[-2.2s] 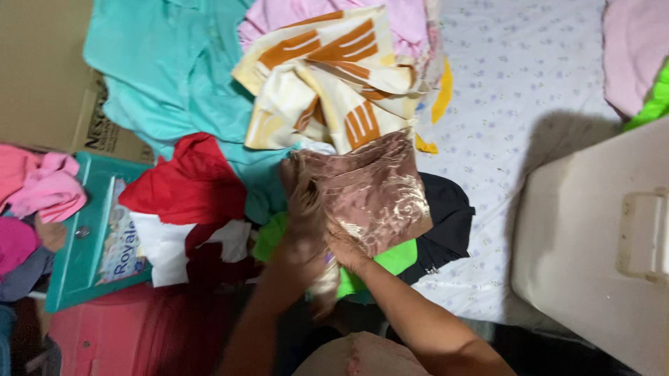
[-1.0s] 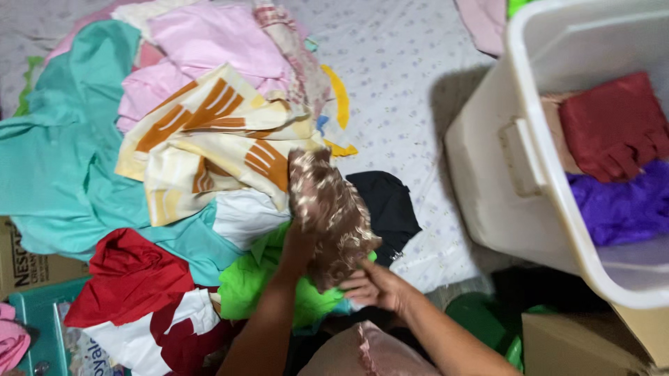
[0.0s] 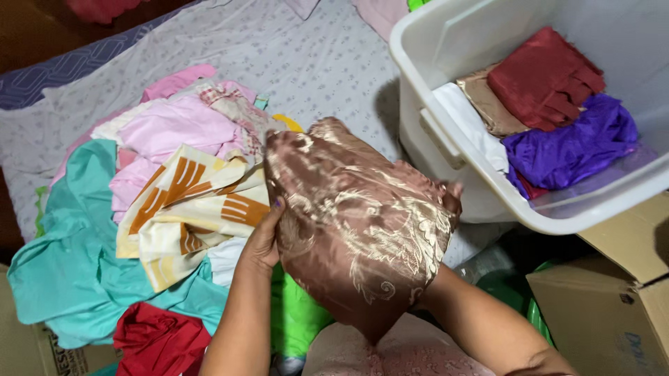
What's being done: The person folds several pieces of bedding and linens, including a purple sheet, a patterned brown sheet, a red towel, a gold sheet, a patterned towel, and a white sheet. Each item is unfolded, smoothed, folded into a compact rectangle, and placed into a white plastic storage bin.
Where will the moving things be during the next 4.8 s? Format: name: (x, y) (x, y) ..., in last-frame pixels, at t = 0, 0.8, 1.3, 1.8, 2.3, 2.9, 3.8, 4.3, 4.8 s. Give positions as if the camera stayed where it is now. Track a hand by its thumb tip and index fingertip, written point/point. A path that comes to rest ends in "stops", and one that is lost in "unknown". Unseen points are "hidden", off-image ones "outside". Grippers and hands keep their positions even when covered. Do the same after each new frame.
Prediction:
brown patterned satin cloth: (358, 225) (456, 89) (470, 137) (531, 111) (524, 132) (541, 111) (541, 111) (541, 111) hidden
cream and orange patterned cloth: (190, 209) (190, 209) (190, 209) (190, 209) (190, 209) (190, 209) (190, 209) (190, 209) (174, 184)
left hand: (285, 202)/(294, 195) (465, 50)/(469, 52) (490, 93)/(487, 95) (543, 71)/(544, 64) (575, 164)/(554, 170) (549, 45)/(531, 6) (303, 188)/(274, 153) (250, 216)/(221, 189) (188, 245)/(150, 232)
right hand: (395, 206)/(365, 210) (593, 84)/(566, 76) (554, 132)/(543, 128) (641, 83)/(643, 71) (656, 81)/(662, 62) (553, 32)/outside (309, 184)/(288, 167) (266, 208)/(239, 196) (211, 219)/(198, 184)

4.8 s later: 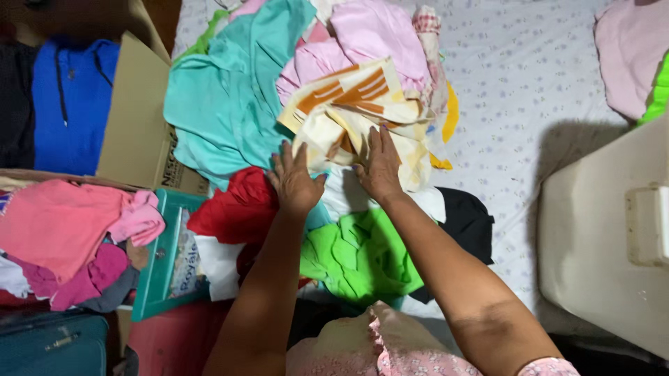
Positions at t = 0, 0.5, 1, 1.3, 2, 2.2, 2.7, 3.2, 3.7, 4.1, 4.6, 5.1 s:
cream and orange patterned cloth: (355, 115) (357, 117) (381, 126) (401, 120) (440, 136) (465, 131) (358, 127) (375, 138) (383, 172) (357, 185) (405, 182) (444, 185)
left hand: (324, 178)/(302, 143) (314, 129)/(272, 110) (357, 144)/(354, 143) (381, 150)/(385, 136) (344, 175)/(355, 147) (329, 146)/(349, 141) (351, 59)/(354, 31) (362, 78)/(364, 52) (369, 178)/(365, 155) (386, 221)/(395, 192) (353, 236)/(369, 191) (424, 187)/(431, 179)
right hand: (358, 168)/(375, 129) (325, 162)/(341, 116) (339, 174)/(380, 134) (382, 145)/(400, 129) (472, 145)/(452, 125) (502, 128)/(479, 104) (462, 114)/(440, 100) (429, 123)/(421, 112) (406, 189)/(411, 191) (386, 170)/(429, 157) (490, 150)/(468, 138) (559, 183)/(525, 155)

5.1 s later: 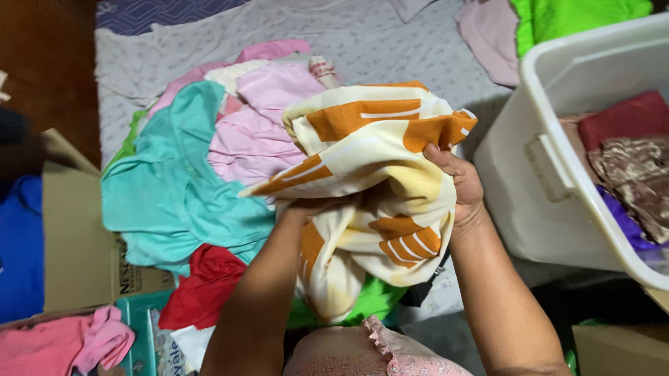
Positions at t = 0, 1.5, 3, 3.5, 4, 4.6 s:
cream and orange patterned cloth: (371, 183) (398, 174) (382, 137) (382, 192) (383, 221) (332, 210)
left hand: (356, 191)/(362, 182) (342, 145)/(346, 132) (266, 72)/(273, 49) (277, 50)/(296, 53) (325, 173)/(346, 159) (268, 197)/(293, 162)
right hand: (431, 147)/(401, 134) (481, 121)/(453, 94) (427, 88)/(397, 68) (383, 158)/(349, 150) (377, 166)/(342, 165) (379, 173)/(362, 177)

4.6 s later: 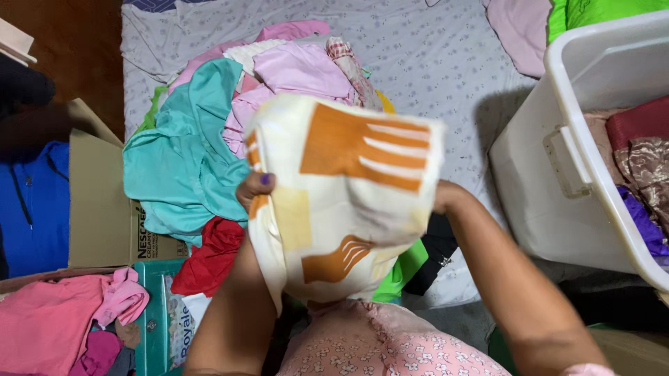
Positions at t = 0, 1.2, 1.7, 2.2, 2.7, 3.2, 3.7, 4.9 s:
cream and orange patterned cloth: (340, 198) (347, 191) (347, 160) (334, 124) (313, 135) (359, 124) (505, 107) (302, 188)
left hand: (276, 181)/(303, 148) (308, 154)/(315, 150) (291, 77)/(293, 92) (246, 94)/(247, 26) (248, 92)/(246, 22) (252, 88)/(260, 29) (409, 7)/(424, 8) (260, 210)/(265, 199)
right hand: (389, 164)/(372, 167) (429, 114)/(389, 99) (423, 92)/(377, 97) (426, 29)/(395, 30) (387, 84)/(373, 71) (461, 21)/(426, 27) (653, 108)/(653, 60) (368, 230)/(369, 235)

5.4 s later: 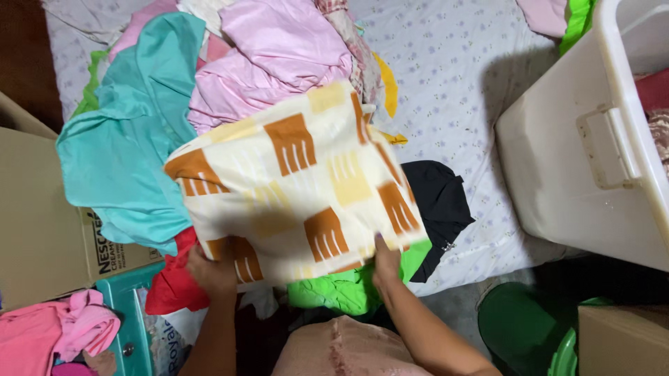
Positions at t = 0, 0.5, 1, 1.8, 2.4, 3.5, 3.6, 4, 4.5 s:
cream and orange patterned cloth: (298, 188) (292, 202) (297, 169) (196, 71) (167, 64) (233, 70) (235, 75) (235, 98) (217, 105)
left hand: (231, 242)/(195, 241) (238, 234)/(226, 219) (296, 169)/(306, 157) (113, 140)/(143, 134) (96, 132)/(91, 114) (231, 119)/(239, 115) (236, 124)/(237, 116) (244, 152)/(240, 139) (254, 186)/(234, 147)
right hand: (374, 232)/(375, 233) (358, 251)/(362, 263) (313, 156)/(321, 126) (202, 115)/(195, 83) (214, 159)/(197, 111) (264, 148)/(262, 148) (284, 149)/(278, 153) (304, 136)/(284, 138) (275, 131)/(271, 125)

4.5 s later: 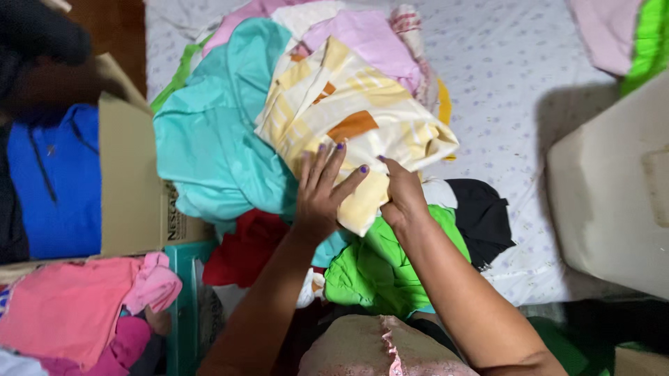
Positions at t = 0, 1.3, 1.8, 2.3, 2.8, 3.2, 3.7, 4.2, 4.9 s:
cream and orange patterned cloth: (350, 127) (646, 234) outside outside (636, 207) (665, 208) (665, 208) hidden hidden
bright green cloth: (387, 266) (387, 266) (387, 266) (387, 266) (387, 266) (387, 266) (387, 266) (399, 227) (407, 216)
left hand: (364, 200)/(362, 165) (462, 95)/(498, 76) outside outside (612, 142)/(594, 132) outside (497, 129)/(496, 114) (350, 215)/(327, 210) (417, 219)/(411, 216)
right hand: (385, 154)/(378, 147) outside/(651, 231) outside outside (666, 251)/outside (649, 184)/(661, 158) (547, 122)/(556, 88) (428, 198)/(434, 175) (421, 202)/(425, 196)

